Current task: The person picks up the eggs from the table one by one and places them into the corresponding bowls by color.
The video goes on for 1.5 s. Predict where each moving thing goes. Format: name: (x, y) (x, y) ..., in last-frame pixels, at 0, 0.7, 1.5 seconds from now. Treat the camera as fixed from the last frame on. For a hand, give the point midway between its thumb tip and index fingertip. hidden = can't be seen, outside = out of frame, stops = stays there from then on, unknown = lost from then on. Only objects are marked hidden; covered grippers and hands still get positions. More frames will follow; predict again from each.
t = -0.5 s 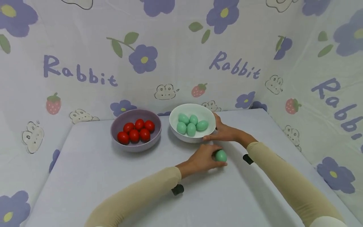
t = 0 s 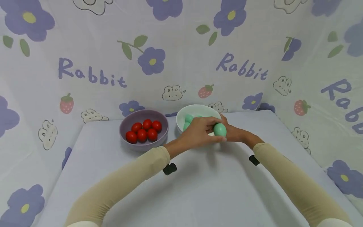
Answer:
mint green egg: (220, 130) (209, 125) (208, 131)
left hand: (224, 130) (212, 125) (210, 132)

